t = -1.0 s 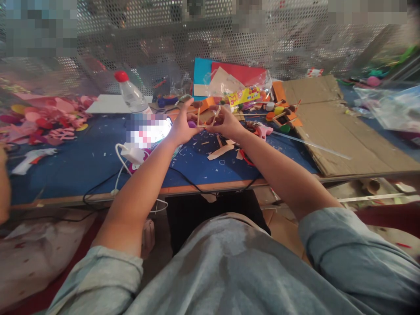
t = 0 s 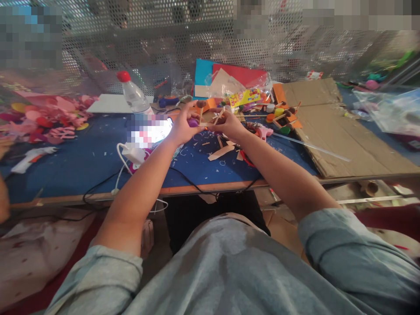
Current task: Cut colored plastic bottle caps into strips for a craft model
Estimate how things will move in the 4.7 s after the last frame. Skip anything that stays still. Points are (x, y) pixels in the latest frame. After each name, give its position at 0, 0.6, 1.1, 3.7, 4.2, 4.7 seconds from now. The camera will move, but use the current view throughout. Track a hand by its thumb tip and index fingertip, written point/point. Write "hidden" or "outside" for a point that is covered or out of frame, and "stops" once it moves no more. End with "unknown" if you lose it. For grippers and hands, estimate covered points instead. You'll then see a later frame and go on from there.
cardboard craft model with cap wheels: (206, 116) (206, 114) (209, 109) hidden hidden (291, 107)
clear bag of caps with yellow label: (247, 94) (247, 94) (247, 94) (231, 97) (235, 102) (235, 105)
left hand: (205, 129)/(199, 102) (204, 127)/(198, 102) (203, 119)/(191, 100) (207, 116)/(198, 131) (208, 120)/(200, 133) (208, 121)/(201, 134)
right hand: (206, 130)/(210, 111) (206, 130)/(209, 113) (211, 119)/(215, 107) (235, 88)/(229, 92) (226, 105)/(228, 100) (222, 111)/(222, 105)

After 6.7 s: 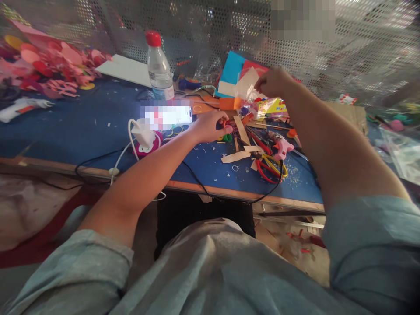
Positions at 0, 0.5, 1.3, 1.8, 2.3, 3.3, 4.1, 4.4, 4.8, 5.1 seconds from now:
clear bag of caps with yellow label: (268, 106) (270, 106) (277, 108) stops
yellow bottle cap: hidden hidden (251, 97) (252, 98) hidden hidden (215, 130) stops
red bottle cap: hidden hidden hidden hidden hidden (226, 124) (228, 125) (230, 124) (235, 122) (231, 137)
left hand: (228, 130)/(227, 124) (224, 143)/(228, 131) (225, 144)/(230, 137) (225, 143)/(229, 137) (222, 142)/(225, 132) (216, 143)/(221, 118) (215, 136)/(221, 122) (215, 136)/(221, 126) stops

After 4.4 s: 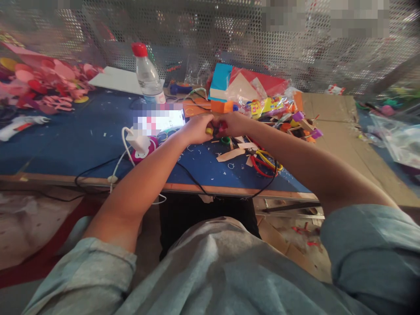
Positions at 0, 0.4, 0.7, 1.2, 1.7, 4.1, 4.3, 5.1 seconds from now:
clear bag of caps with yellow label: (266, 105) (266, 105) (266, 105) (266, 105) (266, 105) (262, 97) (267, 89) (267, 92)
pink bottle cap: (222, 128) (222, 126) hidden hidden hidden hidden hidden (224, 141)
green bottle cap: (224, 140) (224, 140) (217, 135) hidden hidden hidden hidden hidden
red bottle cap: (224, 124) (228, 122) (226, 136) (248, 87) (244, 88) hidden hidden hidden
right hand: (218, 136)/(218, 130) (226, 132)/(220, 128) (224, 146)/(220, 139) (244, 99)/(245, 92) (240, 96)/(239, 88) (253, 87)/(257, 84) (267, 74)/(270, 73) (223, 146)/(222, 146)

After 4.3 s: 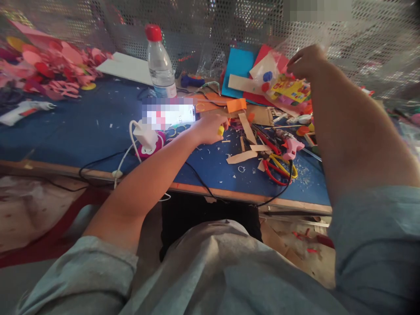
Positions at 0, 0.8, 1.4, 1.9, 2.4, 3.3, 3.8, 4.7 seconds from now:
yellow bottle cap: (221, 130) (222, 131) (224, 126) (223, 126) (221, 131) (218, 131) (222, 127) (229, 122)
red utility knife: hidden hidden hidden hidden hidden hidden (247, 141) (261, 131)
left hand: (220, 137)/(226, 131) (223, 138)/(226, 130) (227, 127)/(230, 125) (226, 131)/(226, 131) (227, 134)/(227, 133) (220, 140)/(223, 133) (224, 135)/(223, 129) (228, 129)/(235, 120)
right hand: (288, 69)/(291, 68) (233, 146)/(232, 146) (243, 138)/(237, 132) (244, 140)/(234, 137) unknown

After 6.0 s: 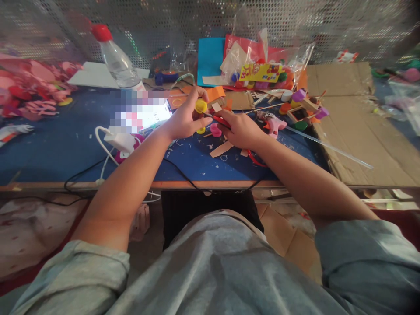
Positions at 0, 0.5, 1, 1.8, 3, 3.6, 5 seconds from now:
yellow bottle cap: (201, 106) (200, 106) (200, 107) (198, 111) (212, 107) (196, 114) (208, 107)
red utility knife: (221, 121) (221, 117) (223, 122) (222, 121) (230, 119) (221, 124) (228, 122)
left hand: (209, 121)/(211, 101) (217, 118)/(213, 100) (217, 126)/(207, 106) (216, 124)/(204, 108) (225, 118)/(217, 104) (210, 123)/(202, 109) (218, 100)/(216, 107)
right hand: (219, 126)/(213, 116) (214, 121)/(215, 126) (217, 126)/(217, 123) (217, 122)/(216, 123) (224, 125)/(222, 125) (213, 132)/(218, 129) (223, 126)/(222, 121)

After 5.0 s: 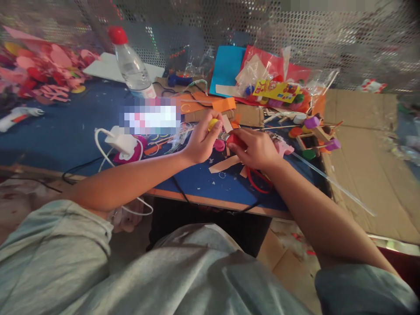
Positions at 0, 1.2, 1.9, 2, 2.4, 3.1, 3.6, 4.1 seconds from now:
yellow bottle cap: (214, 125) (209, 136) (211, 137) (211, 137) (208, 134) (209, 132) stops
left hand: (225, 123)/(223, 125) (222, 147)/(215, 135) (224, 146)/(216, 136) (223, 147)/(215, 137) (222, 143)/(215, 134) (200, 118)/(220, 134) (202, 118)/(215, 137) (202, 120)/(210, 134)
right hand: (228, 144)/(228, 137) (222, 152)/(225, 143) (222, 149)/(226, 143) (222, 149)/(226, 142) (222, 148)/(225, 141) (230, 140)/(228, 142) (226, 143)/(228, 139) (223, 144)/(227, 138)

